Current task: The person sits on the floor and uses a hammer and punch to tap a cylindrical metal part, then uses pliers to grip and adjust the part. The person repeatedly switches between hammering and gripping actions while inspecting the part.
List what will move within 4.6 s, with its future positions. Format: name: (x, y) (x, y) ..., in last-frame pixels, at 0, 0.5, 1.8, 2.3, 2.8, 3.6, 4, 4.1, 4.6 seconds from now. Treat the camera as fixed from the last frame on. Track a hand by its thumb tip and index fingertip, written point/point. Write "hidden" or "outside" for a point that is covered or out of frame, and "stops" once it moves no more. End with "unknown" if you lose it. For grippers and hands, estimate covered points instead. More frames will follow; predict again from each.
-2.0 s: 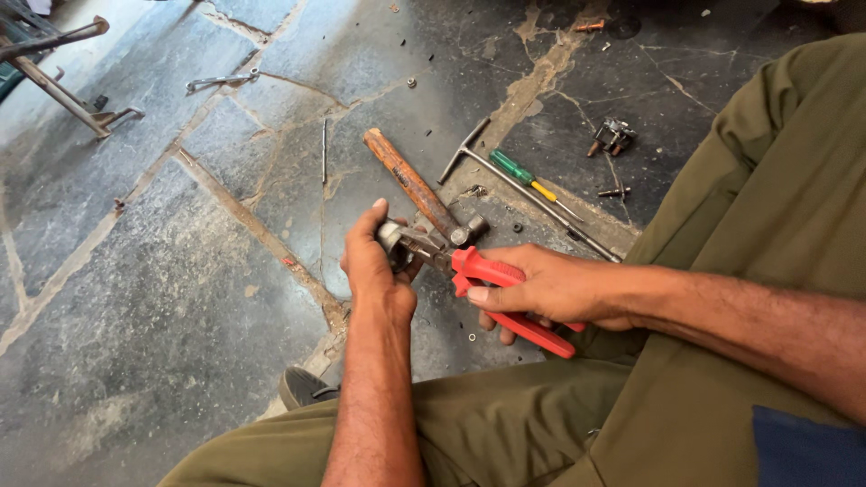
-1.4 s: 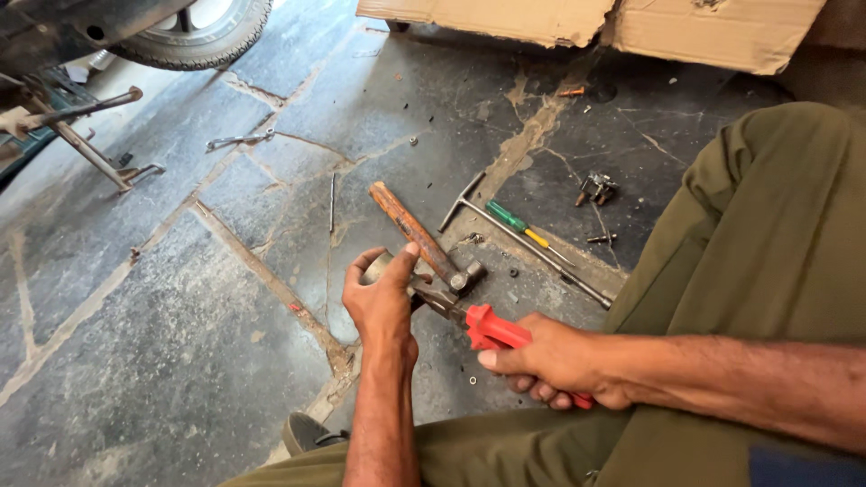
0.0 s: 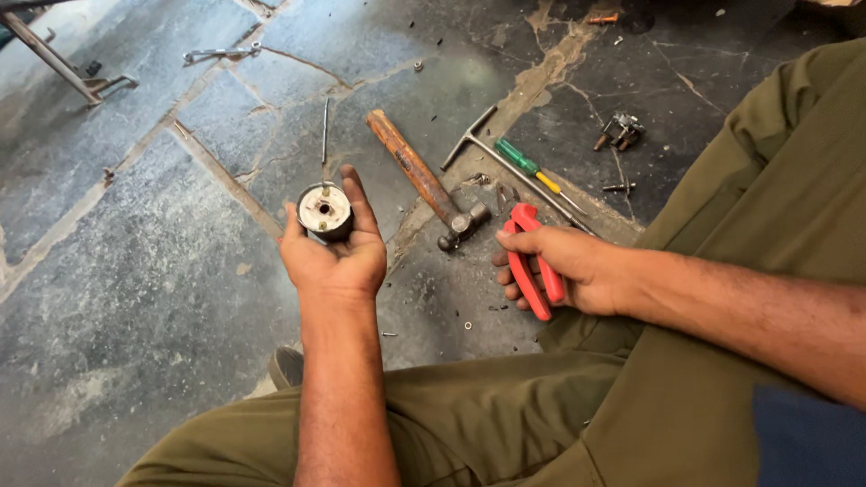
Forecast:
cylindrical metal part: (325, 212) (334, 194) (417, 223) (390, 199) (368, 199) (362, 196) (362, 211) (366, 215) (389, 224)
red-handled pliers: (526, 248) (520, 251) (504, 266) (509, 271) (488, 253) (517, 249) stops
left hand: (285, 203)/(318, 178) (294, 191)/(327, 168) (413, 184)/(416, 196) (422, 186)/(409, 184) (369, 166)/(375, 177) (322, 175)/(361, 182) (322, 174)/(359, 190) (328, 178)/(365, 193) (360, 191)/(392, 209)
right hand: (503, 235)/(501, 261) (494, 244)/(496, 266) (487, 264)/(480, 281) (487, 291)/(519, 311) (475, 268)/(487, 290) (492, 237)/(497, 257) stops

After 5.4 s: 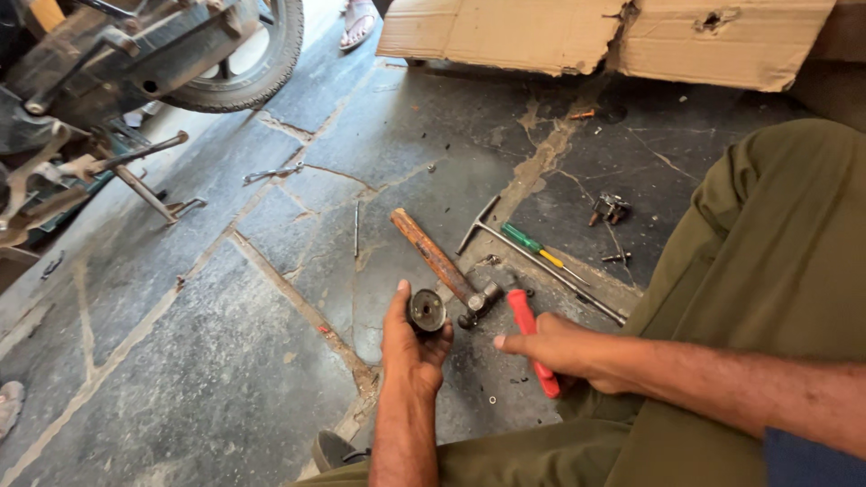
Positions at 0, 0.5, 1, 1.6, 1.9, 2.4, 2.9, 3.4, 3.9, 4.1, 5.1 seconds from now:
cylindrical metal part: (426, 313) (430, 303) (454, 299) (457, 296) (457, 295) (458, 299) (462, 304) (479, 304) (454, 297) (437, 285) (416, 288)
red-handled pliers: (530, 335) (488, 346) (488, 346) (488, 346) (488, 346) (488, 346) (488, 346) (488, 346) (480, 342) (470, 342) (470, 342)
T-handle socket wrench: (543, 266) (543, 266) (537, 262) (537, 251) (541, 251) (554, 240) (530, 232) (531, 253) (534, 252) (530, 258) (498, 265)
left hand: (402, 282)/(422, 300) (408, 280)/(425, 294) (441, 273)/(450, 296) (451, 271)/(452, 302) (434, 278)/(451, 301) (436, 284)/(433, 269) (475, 329)/(457, 278) (497, 333)/(474, 280) (482, 320)/(450, 277) (464, 302)/(429, 271) (432, 308)/(399, 279)
right hand: (497, 341)/(534, 359) (504, 404)/(517, 371) (565, 293)/(560, 256) (558, 278)/(553, 249) (558, 275)/(547, 237) (583, 264)/(569, 241) (543, 249)/(537, 238) (543, 265)/(537, 270) (545, 266)/(538, 271) (541, 273)/(532, 273) (543, 288)/(527, 276)

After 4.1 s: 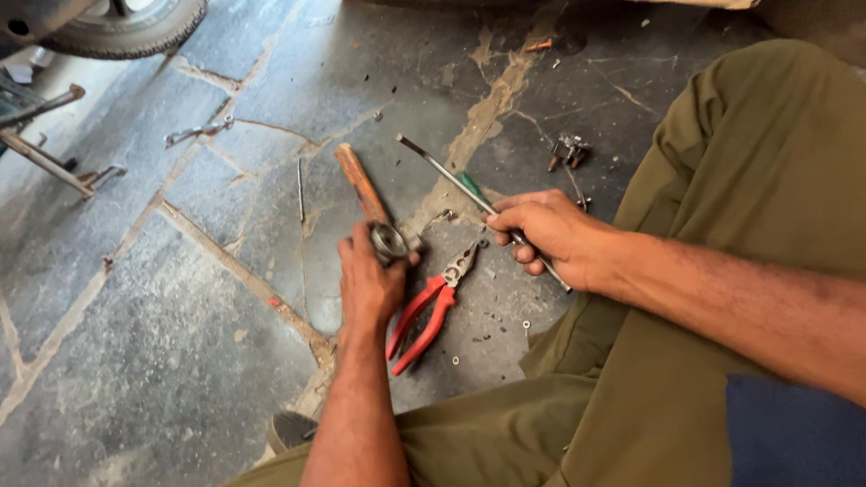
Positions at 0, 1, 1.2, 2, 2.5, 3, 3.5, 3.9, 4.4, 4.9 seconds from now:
cylindrical metal part: (388, 243) (367, 249) (372, 247) (379, 244) (374, 243) (375, 244) (376, 237) (380, 240) (382, 243) (382, 235)
T-handle socket wrench: (480, 206) (444, 216) (447, 222) (451, 241) (444, 232) (437, 197) (454, 215) (456, 217) (440, 191) (449, 167)
left hand: (418, 258)/(378, 229) (385, 268)/(348, 240) (392, 270)/(357, 234) (403, 272)/(364, 225) (398, 270)/(365, 224) (398, 273)/(363, 237) (400, 261)/(355, 228) (399, 269)/(357, 233) (394, 270)/(357, 232) (396, 261)/(359, 228)
right hand: (493, 221)/(484, 222) (494, 236)/(478, 226) (485, 236)/(469, 223) (487, 246)/(465, 226) (498, 241)/(463, 219) (502, 229)/(484, 211) (502, 239)/(479, 214) (505, 232)/(485, 219) (496, 218)/(477, 198) (500, 211)/(481, 189)

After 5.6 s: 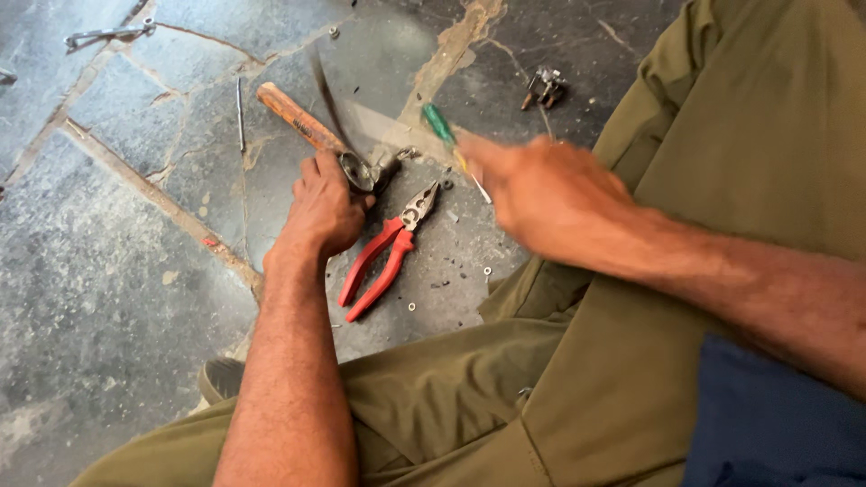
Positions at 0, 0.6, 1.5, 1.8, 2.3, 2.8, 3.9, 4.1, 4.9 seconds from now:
T-handle socket wrench: (430, 145) (436, 145) (454, 164) (453, 76) (463, 146) (448, 154) (442, 137) (437, 158) (438, 91)
left hand: (368, 206)/(331, 165) (371, 208)/(335, 165) (378, 193)/(345, 158) (379, 202)/(344, 163) (386, 195)/(347, 151) (387, 186)/(349, 154) (382, 197)/(341, 155) (381, 202)/(345, 158) (377, 204)/(352, 161)
right hand: (486, 183)/(461, 162) (493, 173)/(467, 157) (498, 180)/(481, 157) (501, 138)/(474, 77) (509, 177)/(500, 151) (501, 182)/(498, 146) (501, 180)/(488, 148) (497, 192)/(478, 156) (517, 159)/(499, 113)

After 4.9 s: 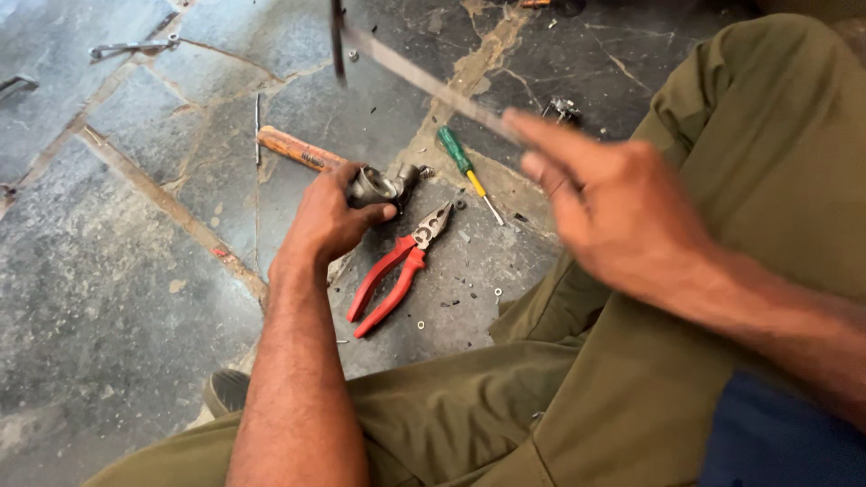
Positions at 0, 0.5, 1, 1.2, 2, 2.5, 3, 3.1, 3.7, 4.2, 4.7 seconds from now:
cylindrical metal part: (371, 188) (368, 186) (368, 192) (365, 195) (373, 185) (371, 185) (376, 186) (373, 183) (374, 180) (296, 151) (259, 167)
T-handle socket wrench: (463, 106) (467, 79) (472, 82) (474, 196) (471, 176) (473, 172) (480, 160) (474, 96) (499, 179) (495, 188) (485, 188)
left hand: (387, 214)/(363, 170) (386, 216)/(363, 169) (386, 218)/(362, 170) (385, 218)/(361, 174) (392, 210)/(360, 164) (390, 207)/(361, 165) (388, 209)/(360, 164) (389, 209)/(361, 164) (388, 190)/(357, 158) (246, 127)/(302, 128) (202, 156)/(267, 146)
right hand: (538, 176)/(521, 130) (549, 165)/(531, 118) (543, 163)/(526, 110) (535, 225)/(508, 192) (523, 205)/(503, 175) (530, 208)/(513, 179) (549, 204)/(525, 166) (557, 183)/(537, 136) (539, 210)/(532, 186) (541, 217)/(528, 190) (525, 205)/(520, 184)

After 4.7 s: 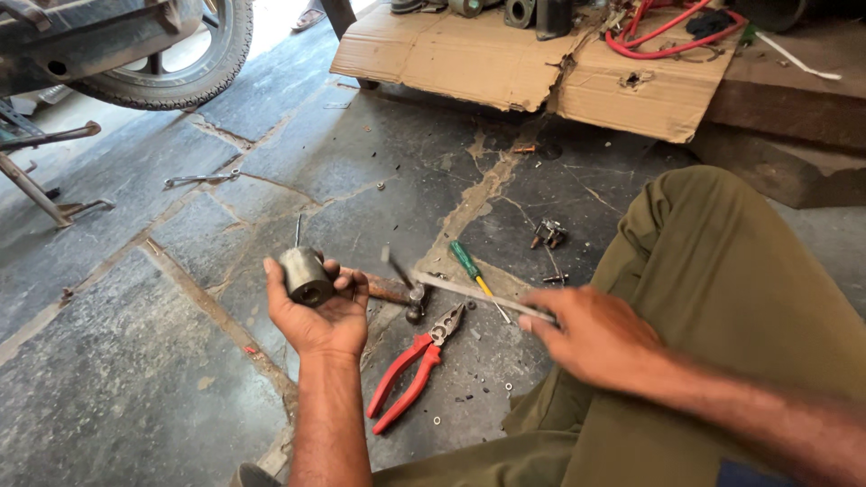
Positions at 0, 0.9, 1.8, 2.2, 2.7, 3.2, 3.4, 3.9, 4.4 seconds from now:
cylindrical metal part: (306, 275) (321, 275) (363, 296) (364, 294) (360, 285) (386, 277) (370, 282) (325, 246) (237, 176)
T-handle socket wrench: (490, 299) hidden (481, 229) (482, 246) (481, 257) (488, 209) (493, 188) (476, 196) (479, 212)
left hand: (264, 265)/(314, 259) (290, 257)/(325, 258) (329, 257)/(365, 275) (330, 256)/(366, 275) (329, 252)/(363, 266) (355, 253)/(378, 261) (322, 261)/(378, 260) (287, 232)/(323, 218) (312, 167)/(220, 149)
right hand: (524, 314)/(519, 296) (503, 128)/(502, 116) (513, 247)/(516, 235) (510, 258)/(513, 253) (511, 265)/(511, 257) (509, 233)/(515, 244) (514, 223)/(517, 240) (508, 231)/(507, 255) (509, 229)/(515, 265)

